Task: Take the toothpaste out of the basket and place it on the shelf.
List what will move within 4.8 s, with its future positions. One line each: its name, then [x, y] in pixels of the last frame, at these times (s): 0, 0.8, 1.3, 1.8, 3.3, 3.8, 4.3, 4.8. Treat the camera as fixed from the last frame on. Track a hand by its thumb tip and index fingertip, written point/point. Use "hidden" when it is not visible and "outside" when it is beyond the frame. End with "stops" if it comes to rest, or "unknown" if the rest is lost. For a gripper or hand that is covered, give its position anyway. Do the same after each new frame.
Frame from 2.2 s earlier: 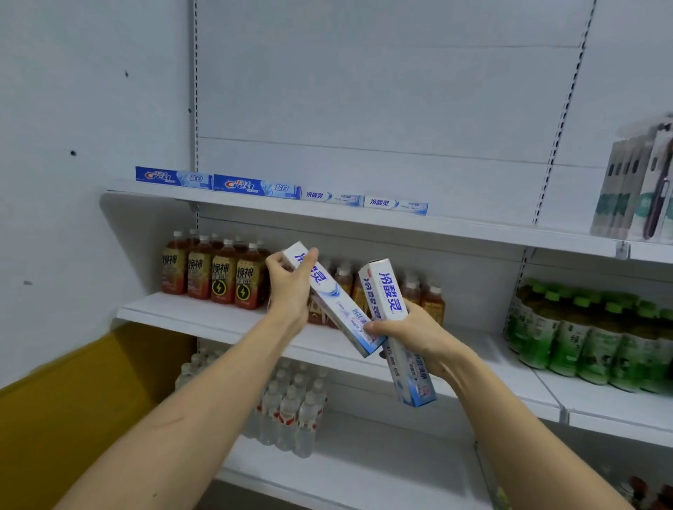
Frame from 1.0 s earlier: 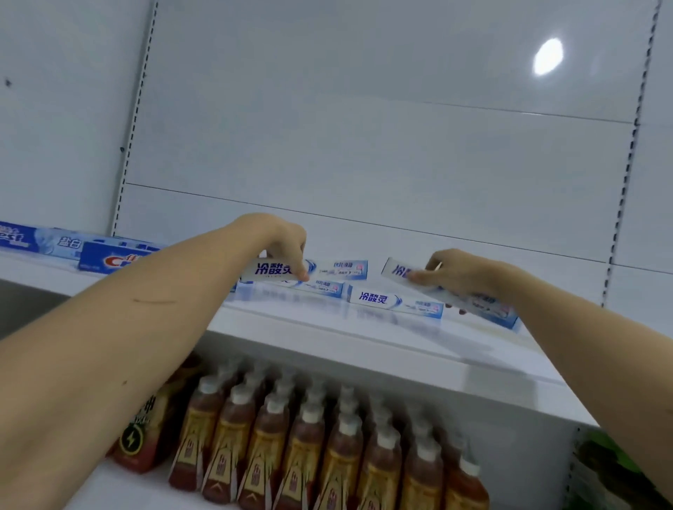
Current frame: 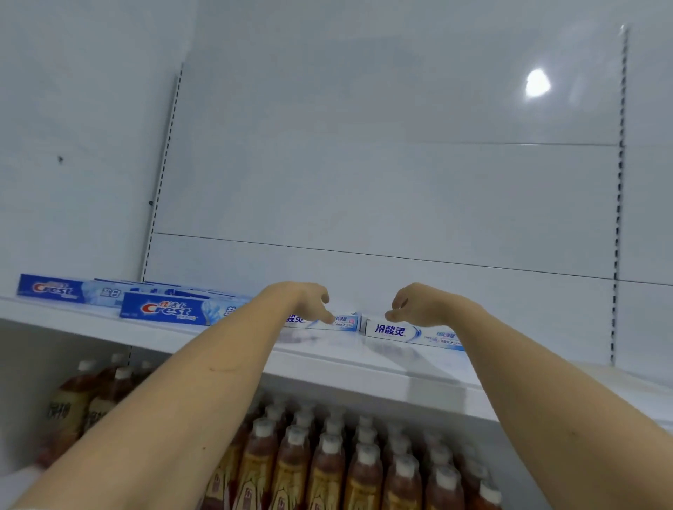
white and blue toothpaste box: [310, 320] [317, 338] stops
left hand: [334, 314]/[325, 296] [260, 441]/[299, 420] outside outside unknown
right hand: [387, 311]/[402, 313] [404, 496]/[373, 462] outside outside unknown

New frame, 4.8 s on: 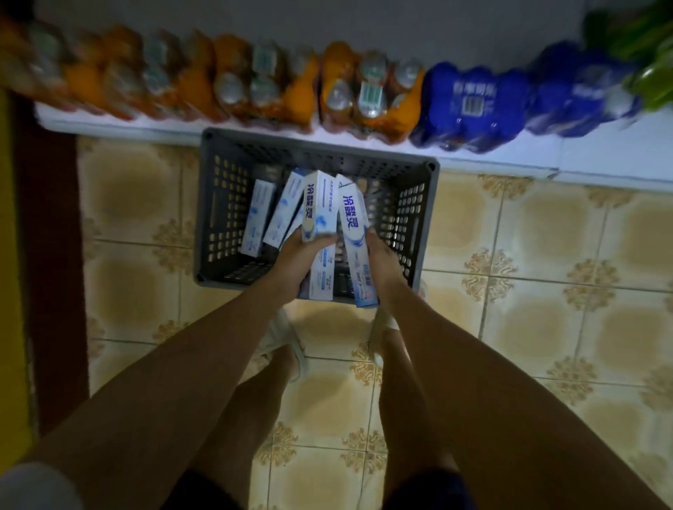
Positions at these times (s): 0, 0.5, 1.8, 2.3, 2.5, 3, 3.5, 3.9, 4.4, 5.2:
white and blue toothpaste box: [321, 236] outside hidden hidden hidden hidden hidden hidden hidden hidden
left hand: [333, 228]/[330, 226] outside/[34, 240] unknown

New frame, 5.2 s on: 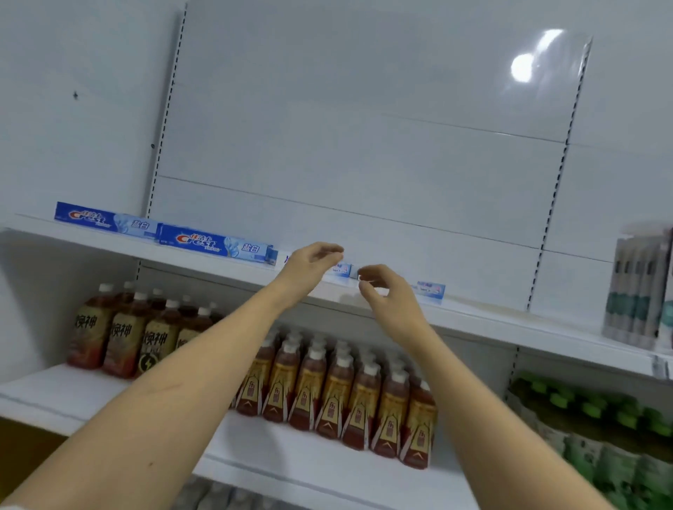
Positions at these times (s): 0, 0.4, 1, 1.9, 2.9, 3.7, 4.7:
left hand: [338, 259]/[344, 255] [261, 461]/[275, 450] outside outside outside outside outside
right hand: [361, 288]/[357, 279] [344, 456]/[329, 443] outside outside outside outside outside

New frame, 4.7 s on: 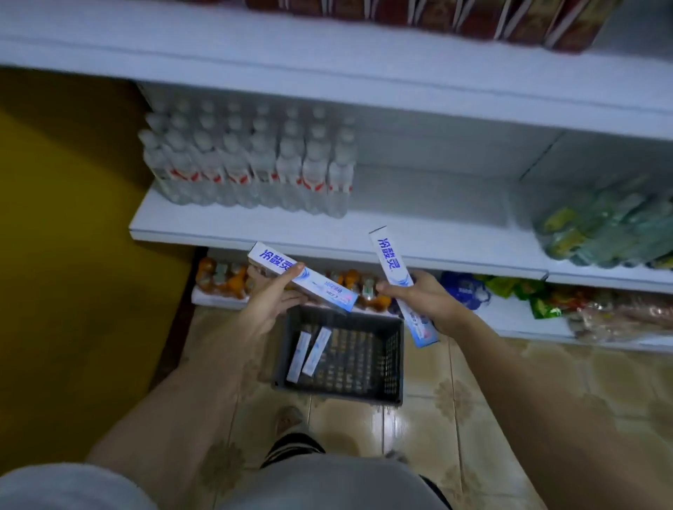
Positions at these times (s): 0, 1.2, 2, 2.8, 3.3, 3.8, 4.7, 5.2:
white and blue toothpaste box: [303, 277] hidden hidden outside hidden hidden hidden hidden
white and blue toothpaste box: [404, 286] hidden hidden outside outside outside hidden hidden

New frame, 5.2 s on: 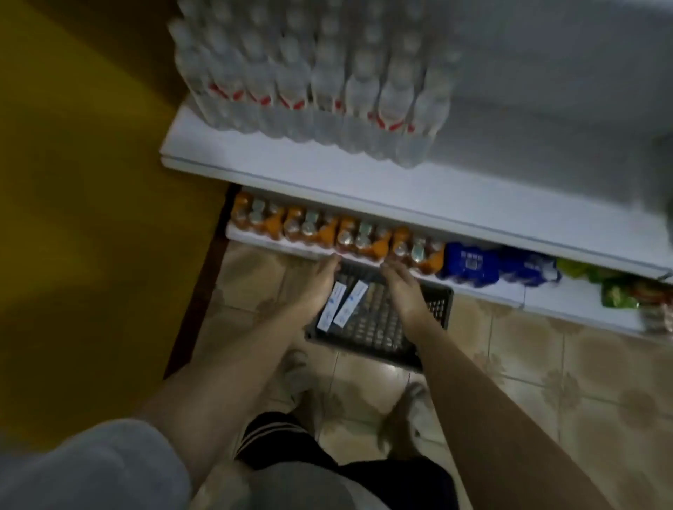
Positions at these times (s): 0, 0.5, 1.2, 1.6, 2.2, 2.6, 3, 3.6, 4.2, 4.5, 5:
white and blue toothpaste box: [331, 306] [331, 306] [342, 309] [346, 312] [358, 299] [358, 299] [358, 299] [358, 299] [347, 310] [354, 293] [381, 296]
white and blue toothpaste box: [350, 303] [350, 303] [359, 308] [367, 319] [364, 305] [367, 307] [363, 311] [364, 313] [375, 318] [377, 306] [421, 299]
left hand: [340, 251]/[347, 266] [337, 307]/[334, 304] [340, 315]/[339, 306] [352, 324]/[340, 309] [380, 302]/[373, 295] [382, 311]/[378, 299] [373, 316]/[371, 306] [371, 290]/[364, 288] [355, 315]/[341, 302] [364, 292]/[352, 286] [380, 268]/[390, 273]
right hand: [381, 265]/[382, 262] [355, 324]/[358, 321] [354, 313]/[363, 310] [361, 325]/[373, 319] [374, 313]/[374, 306] [380, 295]/[377, 292] [377, 301]/[375, 297] [360, 324]/[366, 303] [366, 323]/[373, 314] [367, 310]/[376, 300] [417, 326]/[428, 292]

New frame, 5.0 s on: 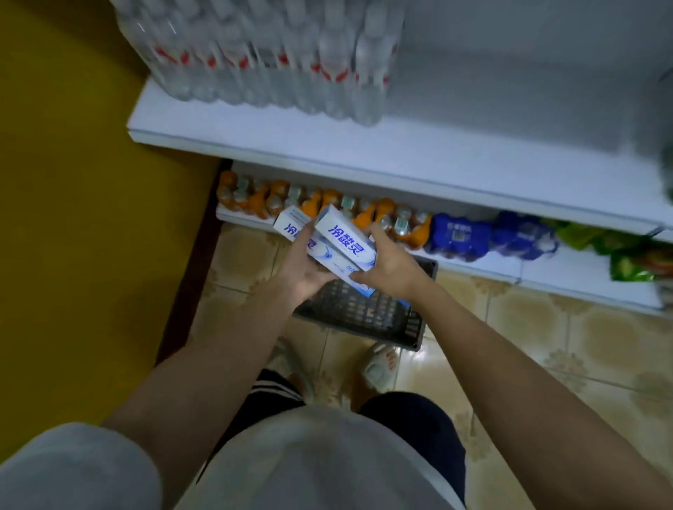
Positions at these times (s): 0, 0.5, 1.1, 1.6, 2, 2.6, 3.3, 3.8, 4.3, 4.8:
white and blue toothpaste box: [323, 252] [263, 149] hidden hidden hidden hidden hidden hidden hidden hidden
white and blue toothpaste box: [360, 253] [397, 99] hidden hidden hidden hidden hidden hidden hidden hidden
left hand: [316, 222]/[335, 232] [162, 116]/[202, 82] unknown
right hand: [350, 278]/[363, 245] [341, 191]/[340, 78] unknown

